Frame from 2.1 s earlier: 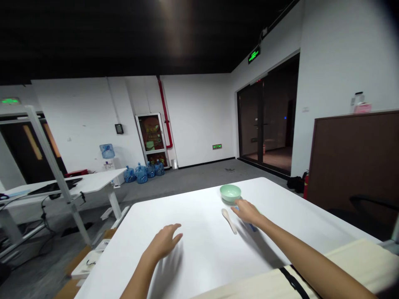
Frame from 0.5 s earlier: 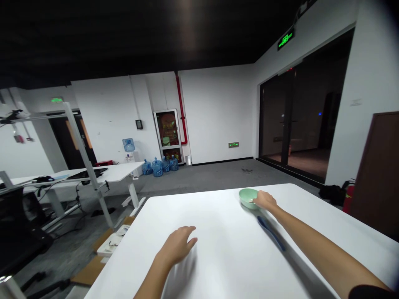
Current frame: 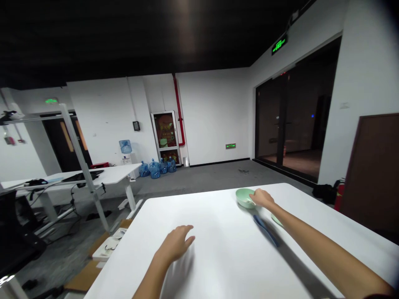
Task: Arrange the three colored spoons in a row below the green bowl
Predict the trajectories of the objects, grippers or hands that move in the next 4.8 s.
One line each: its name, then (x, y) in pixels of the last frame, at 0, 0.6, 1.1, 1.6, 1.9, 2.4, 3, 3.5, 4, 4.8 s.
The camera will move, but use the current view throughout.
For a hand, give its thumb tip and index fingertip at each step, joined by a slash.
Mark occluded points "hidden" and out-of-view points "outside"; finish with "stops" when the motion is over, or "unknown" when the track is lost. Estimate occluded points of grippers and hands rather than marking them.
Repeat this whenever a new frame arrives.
beige spoon: (250, 200) (252, 204) (252, 204) (252, 204) (252, 204) (248, 201) (252, 197) (256, 224) (259, 229) (261, 233)
right hand: (251, 196)/(254, 199) (261, 224)/(262, 214) (261, 224)/(261, 218) (258, 211)/(259, 210) (252, 197)/(254, 199) (250, 203)/(250, 199) (255, 203)/(259, 207) (261, 232)/(261, 232) (263, 237)/(260, 232) (262, 227)/(263, 225)

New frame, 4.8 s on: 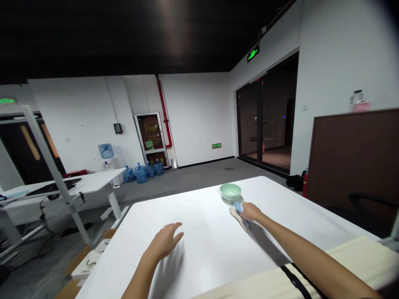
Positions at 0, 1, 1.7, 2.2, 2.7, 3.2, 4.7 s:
beige spoon: (238, 218) (238, 218) (238, 218) (238, 218) (238, 218) (235, 216) (234, 195)
blue spoon: (241, 211) (218, 221) stops
right hand: (242, 216)/(243, 214) (222, 226)/(222, 225) (240, 208)/(241, 198) (245, 213)/(247, 203) (240, 213)/(244, 212) (242, 222)/(241, 218) (239, 194)/(241, 191)

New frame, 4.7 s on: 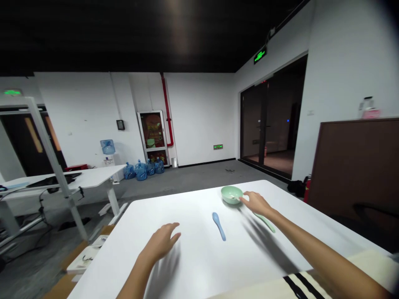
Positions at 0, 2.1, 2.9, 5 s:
beige spoon: (236, 198) (233, 196) (266, 210) (269, 215)
right hand: (241, 197)/(243, 195) (234, 195)/(238, 195) (270, 214)/(272, 216) unknown

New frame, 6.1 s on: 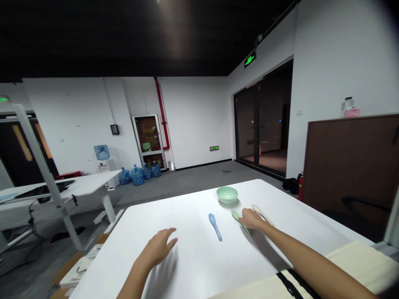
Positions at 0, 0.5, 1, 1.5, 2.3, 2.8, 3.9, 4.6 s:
beige spoon: (262, 214) (262, 214) (262, 214) (262, 214) (262, 214) (262, 214) (258, 207) (228, 197)
right hand: (240, 218)/(245, 219) (238, 205)/(242, 208) (238, 213)/(240, 202) (236, 224)/(237, 207) (237, 221)/(236, 208) (237, 221)/(237, 208) (263, 213)/(264, 212) (230, 196)/(233, 195)

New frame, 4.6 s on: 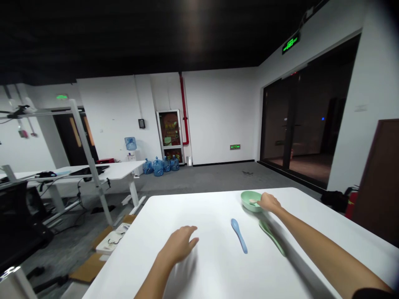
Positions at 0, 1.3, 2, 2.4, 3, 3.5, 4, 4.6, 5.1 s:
beige spoon: (256, 203) (260, 206) (260, 206) (260, 206) (257, 203) (255, 196) (247, 224) (250, 233) (252, 237)
right hand: (258, 202)/(262, 201) (278, 228)/(280, 214) (278, 228)/(280, 216) (273, 212)/(274, 210) (256, 203)/(259, 201) (255, 198)/(259, 200) (251, 229)/(254, 234) (251, 238)/(252, 236) (246, 230)/(247, 231)

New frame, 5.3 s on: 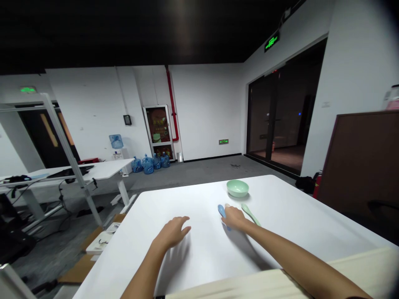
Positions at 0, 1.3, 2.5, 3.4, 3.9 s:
blue spoon: (223, 214) (266, 205) hidden hidden (270, 212)
right hand: (225, 218)/(226, 215) (272, 211)/(272, 210) (245, 206)/(246, 195) (242, 206)/(245, 207) (230, 217)/(234, 215)

